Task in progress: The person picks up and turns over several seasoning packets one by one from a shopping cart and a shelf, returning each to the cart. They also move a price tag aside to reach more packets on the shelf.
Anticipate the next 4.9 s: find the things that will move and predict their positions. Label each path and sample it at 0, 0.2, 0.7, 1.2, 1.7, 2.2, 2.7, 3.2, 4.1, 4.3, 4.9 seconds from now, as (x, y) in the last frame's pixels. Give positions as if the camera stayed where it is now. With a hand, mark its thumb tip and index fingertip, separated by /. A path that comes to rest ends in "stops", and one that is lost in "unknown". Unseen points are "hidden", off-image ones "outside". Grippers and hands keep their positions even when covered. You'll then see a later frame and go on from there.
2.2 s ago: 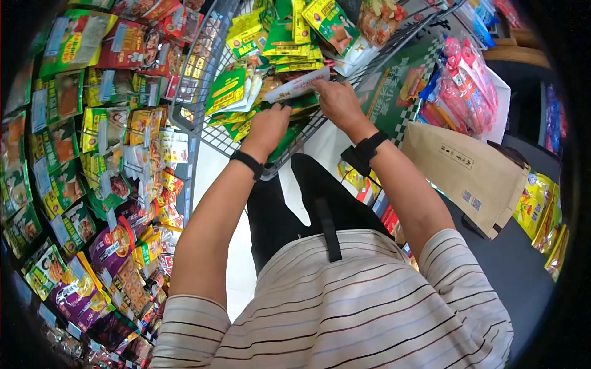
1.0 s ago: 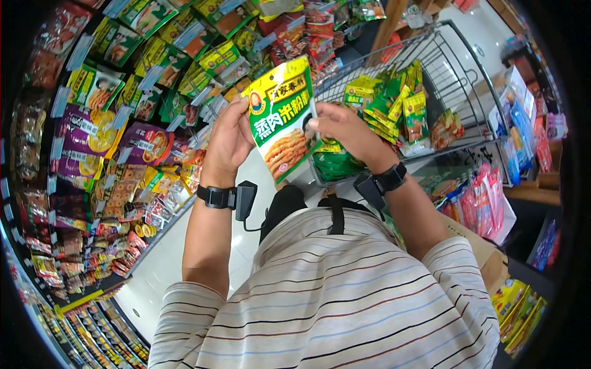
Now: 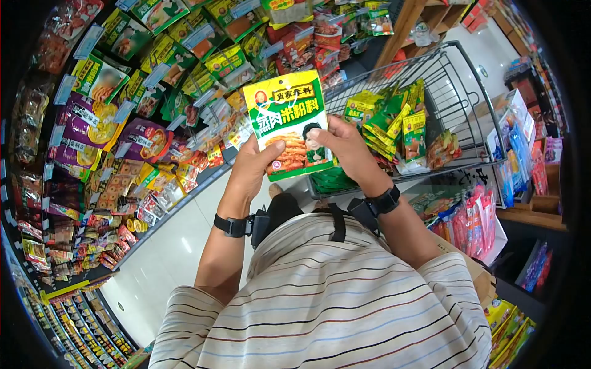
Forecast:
green and yellow steamed-meat rice flour seasoning packet: (290, 125) (288, 133) (292, 146) (279, 151) (262, 157) (263, 149) (170, 143) (154, 148) (140, 152) (132, 152) (118, 151)
left hand: (282, 142)/(280, 130) (280, 146)/(279, 134) (287, 165)/(287, 152) (275, 170)/(275, 158) (261, 176)/(259, 165) (258, 171)/(255, 154) (167, 166)/(165, 147) (148, 168)/(148, 150) (124, 165)/(128, 155) (115, 164)/(121, 152) (113, 161)/(114, 149)
right hand: (314, 132)/(306, 128) (309, 141)/(300, 136) (308, 156)/(303, 151) (293, 159)/(289, 155) (275, 165)/(272, 162) (276, 157)/(271, 149) (185, 151)/(185, 148) (165, 152)/(169, 152) (151, 152)/(156, 149) (139, 149)/(145, 152) (123, 150)/(129, 149)

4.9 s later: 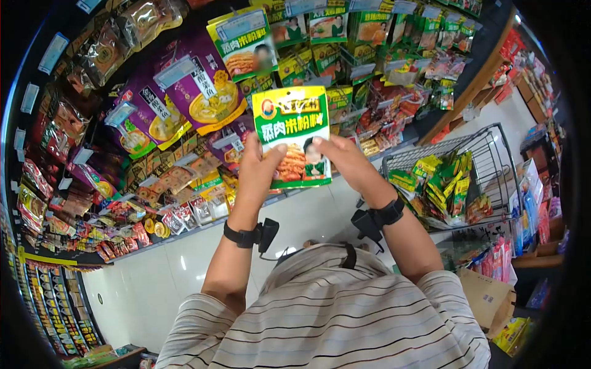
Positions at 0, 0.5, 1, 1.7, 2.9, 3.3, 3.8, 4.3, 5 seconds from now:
green and yellow steamed-meat rice flour seasoning packet: (293, 137) (286, 131) (271, 136) (274, 135) (274, 98) (276, 93) (237, 114) (225, 127) (218, 145)
left hand: (284, 146)/(275, 133) (270, 152)/(273, 144) (246, 160)/(257, 152) (264, 161)/(264, 149) (266, 112)/(263, 100) (263, 105)/(267, 98) (254, 117)/(286, 114) (252, 136)/(283, 136) (248, 155)/(274, 149)
right hand: (316, 140)/(306, 142) (307, 127)/(296, 132) (299, 134)/(290, 135) (302, 135)/(294, 136) (298, 97)/(290, 100) (289, 90)/(283, 92) (258, 177)/(247, 162) (246, 203)/(231, 189) (245, 224)/(228, 211)

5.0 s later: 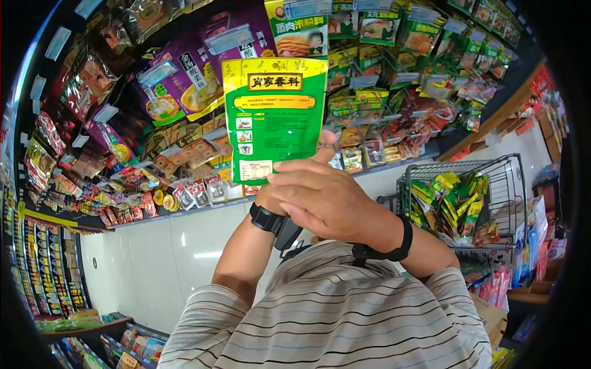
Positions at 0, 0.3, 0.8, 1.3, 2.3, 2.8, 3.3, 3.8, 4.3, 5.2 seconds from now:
green and yellow steamed-meat rice flour seasoning packet: (274, 120) (277, 123) (273, 123) (267, 123) (258, 127) (260, 128) (260, 128) (259, 127) (256, 128) (296, 118)
left hand: (304, 136)/(325, 135) (287, 132)/(329, 143) (285, 135)/(324, 140) (286, 130)/(323, 136) (280, 131)/(318, 139) (274, 145)/(305, 128) (274, 135)/(307, 129) (278, 137)/(308, 132) (273, 139)/(303, 131) (273, 121)/(280, 127)
right hand: (291, 207)/(277, 191) (291, 209)/(278, 193) (287, 210)/(277, 194) (282, 211)/(272, 196) (279, 214)/(275, 204) (288, 193)/(292, 184) (287, 192)/(291, 183) (284, 187)/(290, 182) (280, 190)/(288, 183) (312, 129)/(308, 117)

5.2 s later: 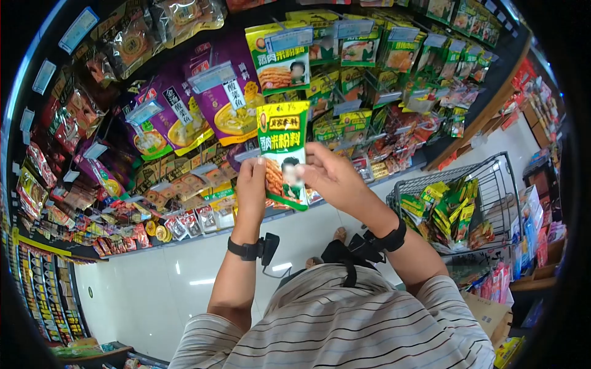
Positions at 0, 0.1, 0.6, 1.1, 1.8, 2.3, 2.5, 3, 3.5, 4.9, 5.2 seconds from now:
green and yellow steamed-meat rice flour seasoning packet: (283, 155) (290, 151) (275, 130) (274, 107) (288, 87) (289, 78) (291, 75) (285, 68) (279, 57) stops
blue price tag in clear plastic holder: (288, 40) (288, 40) (288, 40) (289, 41) (286, 23) (289, 22) (289, 22) (292, 33) (282, 39) stops
left hand: (260, 158)/(267, 163) (261, 154)/(268, 159) (263, 128)/(262, 119) (260, 102)/(261, 96) (268, 84)/(273, 78) (272, 72)/(274, 66) (273, 70)/(276, 65) (265, 59)/(270, 56) (269, 54)/(270, 57) (369, 213)/(365, 214) (391, 222)/(384, 223)
right hand: (299, 169)/(294, 155) (311, 155)/(303, 153) (326, 92)/(317, 89) (309, 43)/(301, 45) (321, 8)/(299, 22) (320, 11)/(302, 23) (321, 12)/(301, 25) (323, 25)/(304, 38) (343, 74)/(325, 86) (457, 218)/(451, 219) (475, 207)/(469, 208)

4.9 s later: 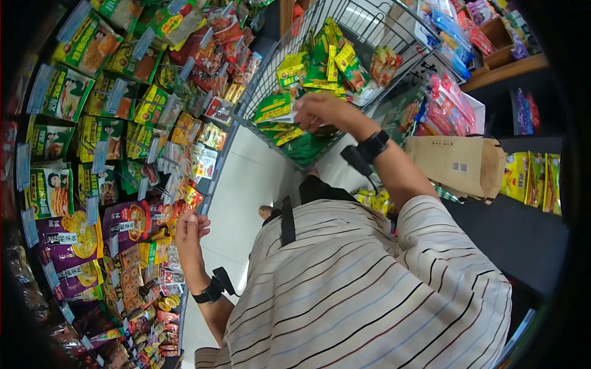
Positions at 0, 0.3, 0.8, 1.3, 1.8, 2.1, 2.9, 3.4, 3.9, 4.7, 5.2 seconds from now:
green and yellow pepper salt packet: (292, 70) (292, 70) (292, 70) (289, 72) (289, 72) (292, 57) (191, 175) (147, 232) (135, 258) (123, 247) (123, 246)
left hand: (191, 216)/(195, 211) (218, 197)/(221, 197) (243, 198)/(247, 202) (251, 201)/(256, 210) (253, 194)/(257, 205) (246, 192)/(250, 196) (177, 171)/(203, 156) (131, 241)/(134, 225) (152, 271)/(141, 241) (123, 264)/(125, 252) (135, 266)/(125, 250)
right hand: (302, 106)/(297, 111) (328, 62)/(323, 68) (296, 50)/(294, 51) (292, 58)/(292, 56) (292, 55)/(292, 56) (298, 41)/(296, 41) (218, 120)/(212, 120) (138, 202)/(128, 205) (113, 261)/(112, 254) (136, 245)/(143, 237) (141, 245)/(148, 242)

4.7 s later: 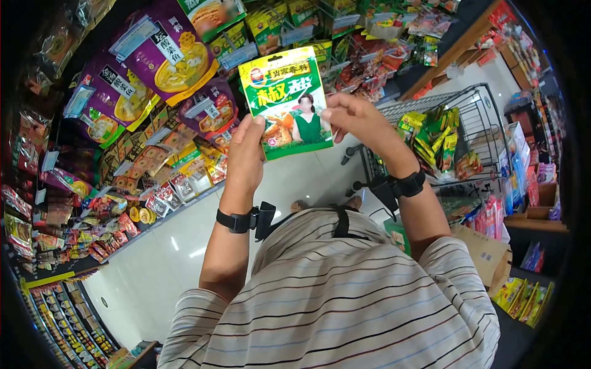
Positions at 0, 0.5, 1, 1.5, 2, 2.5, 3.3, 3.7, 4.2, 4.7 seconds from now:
green and yellow pepper salt packet: (286, 103) (287, 103) (292, 105) (288, 105) (286, 109) (288, 111) (282, 112) (302, 108) (329, 108) (340, 124)
left hand: (260, 116)/(270, 111) (283, 129)/(276, 108) (287, 130)/(282, 112) (280, 132)/(281, 118) (278, 132)/(280, 121) (279, 135)/(282, 126) (278, 133)/(278, 126) (301, 126)/(300, 120) (327, 124)/(325, 121) (338, 135)/(338, 137)
right hand: (325, 113)/(325, 117) (321, 119)/(324, 124) (320, 126)/(310, 117) (316, 125)/(307, 116) (309, 124)/(299, 115) (308, 126)/(299, 117) (300, 118)/(291, 117) (321, 114)/(314, 116) (349, 112)/(341, 113) (357, 125)/(350, 129)

